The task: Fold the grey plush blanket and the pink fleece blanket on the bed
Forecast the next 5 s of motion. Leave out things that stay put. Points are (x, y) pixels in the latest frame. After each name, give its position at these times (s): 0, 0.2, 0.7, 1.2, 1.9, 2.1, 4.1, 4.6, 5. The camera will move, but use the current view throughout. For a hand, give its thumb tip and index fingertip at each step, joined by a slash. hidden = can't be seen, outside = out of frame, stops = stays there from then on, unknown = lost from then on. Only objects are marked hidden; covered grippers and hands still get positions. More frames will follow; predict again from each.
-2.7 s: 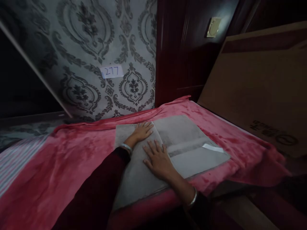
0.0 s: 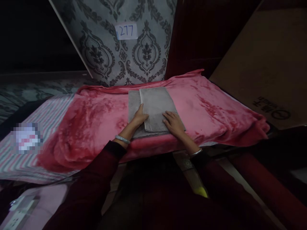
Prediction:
grey plush blanket: (153, 111) (153, 112) (153, 111) (153, 111) (153, 114) (153, 114) (152, 112) (147, 112) (145, 118)
left hand: (148, 115)/(144, 102) (147, 117)/(144, 104) (147, 119)/(145, 107) (144, 110)/(145, 105) (152, 98)/(150, 92) (152, 99)/(150, 92) (134, 109)/(132, 106) (129, 106)/(126, 104) (123, 126)/(120, 119)
right hand: (163, 119)/(161, 114) (165, 118)/(162, 114) (164, 116)/(161, 113) (149, 124)/(147, 116) (145, 129)/(141, 118) (151, 97)/(147, 96) (167, 102)/(168, 99) (167, 109)/(167, 105) (170, 120)/(171, 116)

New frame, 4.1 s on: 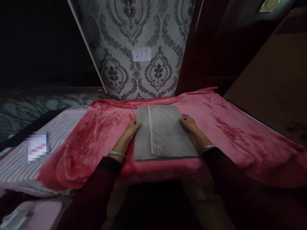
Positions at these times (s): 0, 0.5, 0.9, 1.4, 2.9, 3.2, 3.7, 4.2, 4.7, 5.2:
grey plush blanket: (162, 130) (156, 129) (155, 135) (154, 139) (155, 135) stops
left hand: (143, 124)/(141, 121) (139, 122)/(136, 119) (130, 142)/(127, 134) (129, 164)/(134, 149) (126, 160)/(131, 152) (125, 161)/(132, 152) (125, 161)/(131, 151) (125, 163)/(127, 151) (125, 155)/(127, 156) (125, 162)/(129, 153)
right hand: (178, 119)/(180, 115) (178, 127)/(178, 123) (181, 141)/(182, 134) (184, 163)/(179, 146) (188, 162)/(180, 149) (189, 163)/(180, 149) (189, 162)/(181, 148) stops

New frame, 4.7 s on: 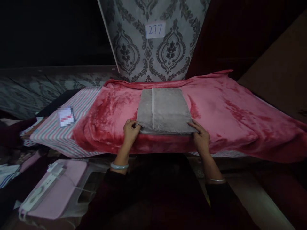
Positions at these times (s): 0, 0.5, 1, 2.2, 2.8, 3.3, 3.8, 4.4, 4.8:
left hand: (137, 125)/(139, 126) (137, 131)/(140, 124) (137, 131)/(141, 125) (136, 131)/(140, 125) (152, 118)/(157, 111) (168, 123)/(163, 113) (160, 128)/(156, 118) (161, 110)/(162, 106) (165, 99)/(163, 94)
right hand: (193, 133)/(187, 123) (192, 134)/(188, 122) (193, 134)/(188, 123) (193, 134)/(187, 122) (187, 119)/(183, 111) (173, 121)/(173, 113) (173, 121)/(173, 113) (172, 108)/(169, 103) (165, 110)/(166, 102)

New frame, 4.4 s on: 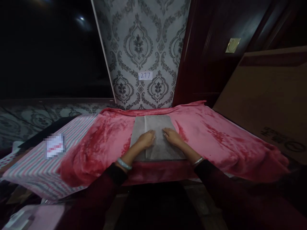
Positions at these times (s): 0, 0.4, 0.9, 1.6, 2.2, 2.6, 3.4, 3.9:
left hand: (154, 136)/(155, 132) (157, 125)/(156, 120) (153, 121)/(150, 117) (156, 124)/(154, 119) (154, 127)/(153, 122) (152, 134)/(153, 127) (148, 159)/(155, 152) (149, 156)/(153, 153)
right hand: (164, 134)/(161, 129) (158, 136)/(159, 128) (158, 135)/(159, 128) (149, 150)/(146, 140) (149, 149)/(147, 140) (152, 162)/(148, 149) (183, 159)/(176, 150) (184, 157)/(176, 148)

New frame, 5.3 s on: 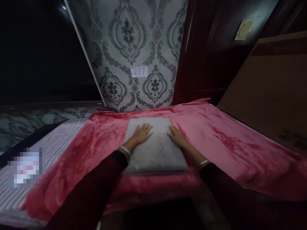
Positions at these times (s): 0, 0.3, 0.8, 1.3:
left hand: (151, 130)/(151, 124) (151, 132)/(153, 126) (128, 153)/(127, 144) (130, 162)/(130, 158)
right hand: (168, 129)/(168, 124) (169, 135)/(169, 129) (182, 169)/(180, 152) (180, 167)/(181, 149)

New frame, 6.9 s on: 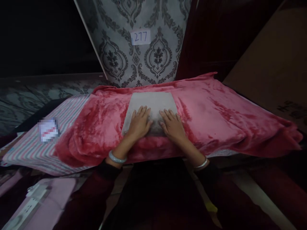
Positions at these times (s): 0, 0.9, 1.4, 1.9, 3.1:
left hand: (150, 123)/(149, 112) (154, 138)/(157, 128) (156, 140)/(158, 131) (152, 139)/(155, 129) (145, 140)/(146, 128)
right hand: (162, 124)/(159, 115) (158, 122)/(153, 117) (153, 104)/(152, 100) (150, 102)/(148, 98) (134, 113)/(129, 109)

